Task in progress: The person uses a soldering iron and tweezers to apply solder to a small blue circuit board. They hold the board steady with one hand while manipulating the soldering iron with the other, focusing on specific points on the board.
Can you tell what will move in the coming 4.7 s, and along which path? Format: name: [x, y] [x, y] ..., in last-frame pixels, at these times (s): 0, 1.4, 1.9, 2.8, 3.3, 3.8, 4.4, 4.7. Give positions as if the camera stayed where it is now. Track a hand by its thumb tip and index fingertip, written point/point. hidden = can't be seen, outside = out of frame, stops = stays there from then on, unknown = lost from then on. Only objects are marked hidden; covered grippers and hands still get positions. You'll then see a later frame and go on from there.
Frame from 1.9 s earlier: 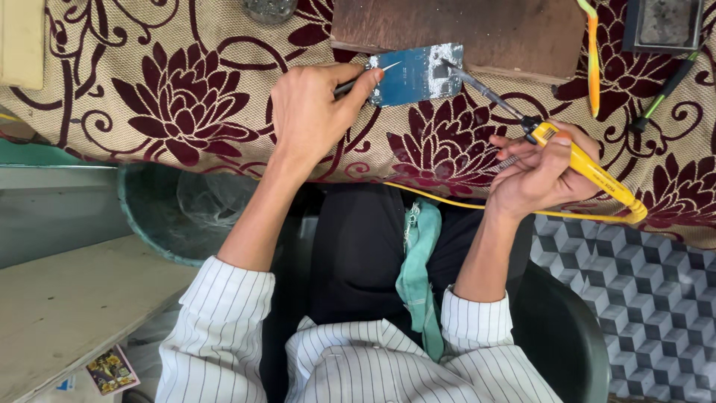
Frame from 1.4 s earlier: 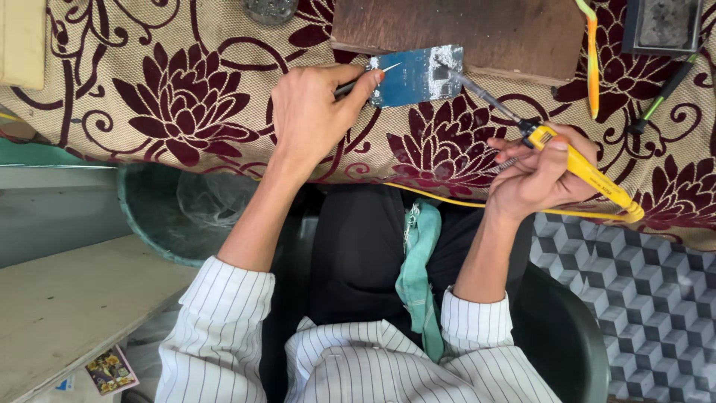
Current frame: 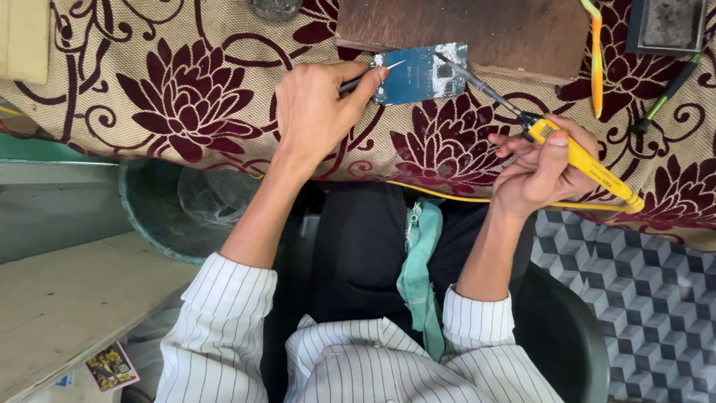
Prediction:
yellow soldering iron: [544, 131] [543, 127] [589, 124] [553, 129] [543, 159] [527, 152] [521, 155] [521, 152]
right hand: [563, 136]/[552, 121] [561, 132]/[552, 118] [623, 137]/[594, 120] [572, 134]/[557, 129] [566, 162]/[559, 156] [544, 156]/[541, 147] [539, 156]/[535, 147] [537, 155]/[535, 144]

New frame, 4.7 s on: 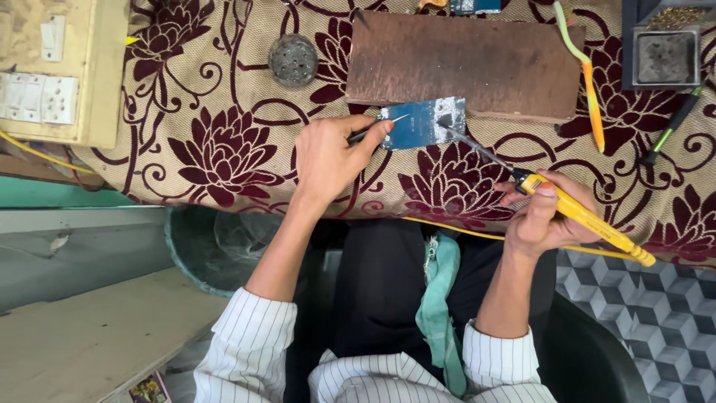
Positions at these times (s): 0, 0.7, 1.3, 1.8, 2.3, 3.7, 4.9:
yellow soldering iron: [536, 185] [534, 183] [525, 187] [487, 210] [476, 211] [479, 196] [525, 179]
right hand: [552, 187]/[550, 176] [548, 183]/[549, 174] [532, 185]/[535, 174] [494, 207]/[505, 196] [481, 208]/[492, 197] [485, 201]/[494, 185] [537, 184]/[534, 169]

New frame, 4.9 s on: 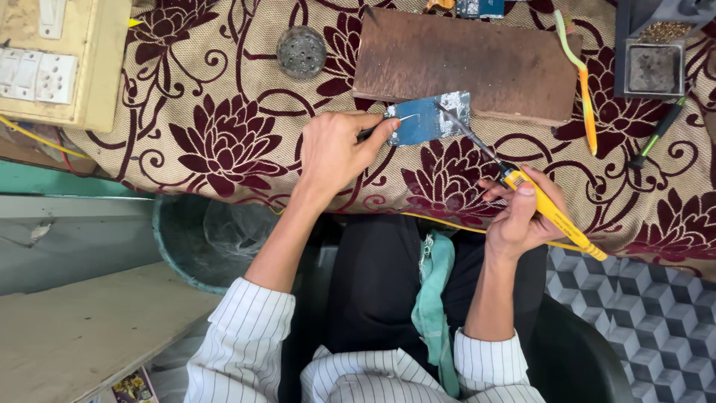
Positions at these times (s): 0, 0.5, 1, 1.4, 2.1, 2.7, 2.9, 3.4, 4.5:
yellow soldering iron: [518, 180] [519, 181] [557, 178] [543, 169] [535, 176] [535, 175] [535, 175] [564, 179] [532, 169]
small blue circuit board: [427, 118] [429, 117] [430, 121] [428, 125] [431, 126] [431, 126] [431, 126] [430, 126] [411, 114]
black tweezers with metal tips: [383, 128] [383, 128] [381, 128] [382, 128] [385, 128] [384, 128] [385, 128] [384, 127] [365, 120]
left hand: [395, 123]/[383, 127] [396, 123]/[383, 126] [396, 124]/[383, 128] [397, 125]/[383, 125] [399, 124]/[386, 128] [399, 124]/[386, 128] [399, 124]/[386, 128] [400, 124]/[386, 126] [378, 112]/[364, 116]
right hand: [530, 186]/[527, 171] [531, 187]/[529, 172] [585, 185]/[554, 181] [567, 170]/[547, 171] [550, 177]/[542, 176] [550, 178]/[543, 175] [550, 179]/[543, 176] [587, 185]/[565, 180] [531, 175]/[541, 157]

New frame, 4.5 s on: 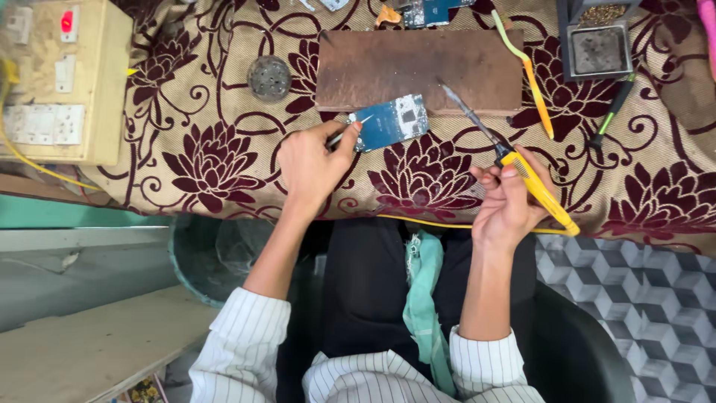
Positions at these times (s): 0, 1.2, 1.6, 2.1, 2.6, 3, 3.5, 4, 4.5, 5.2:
yellow soldering iron: [514, 162] [529, 180] [524, 178] [520, 178] [512, 180] [506, 185] [508, 187] [509, 185] [518, 186] [511, 182]
black tweezers with metal tips: [346, 132] [351, 139] [350, 137] [346, 144] stops
left hand: [355, 124]/[345, 129] [367, 131]/[352, 138] [362, 139]/[355, 135] [356, 135]/[351, 138] stops
right hand: [513, 168]/[521, 149] [539, 183]/[537, 175] [536, 179]/[532, 172] [532, 179]/[527, 175] [522, 183]/[522, 178] [511, 187]/[514, 179] [513, 190]/[518, 180] [515, 187]/[518, 178] [523, 190]/[524, 181] [518, 184]/[518, 178]

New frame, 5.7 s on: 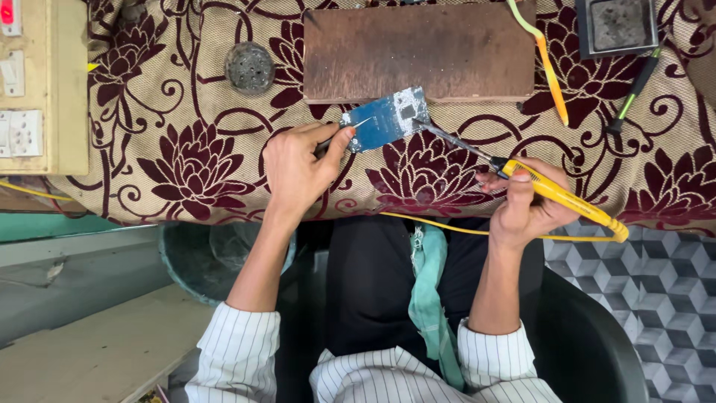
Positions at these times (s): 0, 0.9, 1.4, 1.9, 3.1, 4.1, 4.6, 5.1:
yellow soldering iron: [514, 169] [518, 173] [521, 171] [519, 170] [520, 169] [523, 164] [532, 161] [518, 160]
right hand: [524, 172]/[523, 163] [528, 177]/[527, 165] [531, 175]/[531, 164] [528, 173]/[526, 163] [530, 173]/[530, 162] [534, 165]/[529, 158] [544, 162]/[535, 157] [529, 162]/[522, 154]

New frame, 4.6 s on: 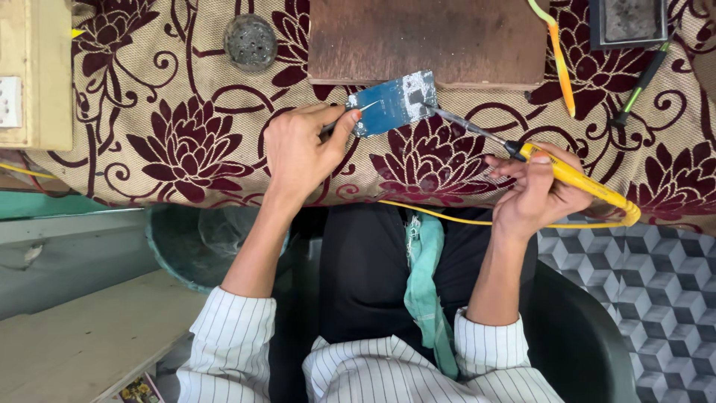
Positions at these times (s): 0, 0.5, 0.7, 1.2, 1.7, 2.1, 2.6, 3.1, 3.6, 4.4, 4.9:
yellow soldering iron: [531, 153] [518, 152] [526, 154] [519, 156] [523, 157] [522, 158] [527, 158] [528, 160] [527, 160] [520, 167] [493, 179]
right hand: [544, 154]/[535, 149] [530, 154]/[522, 146] [539, 155]/[530, 150] [533, 158]/[525, 150] [538, 159]/[530, 152] [538, 160]/[528, 154] [543, 159]/[533, 154] [543, 161]/[532, 156] [543, 163]/[531, 159] [530, 168]/[530, 160] [494, 175]/[501, 167]

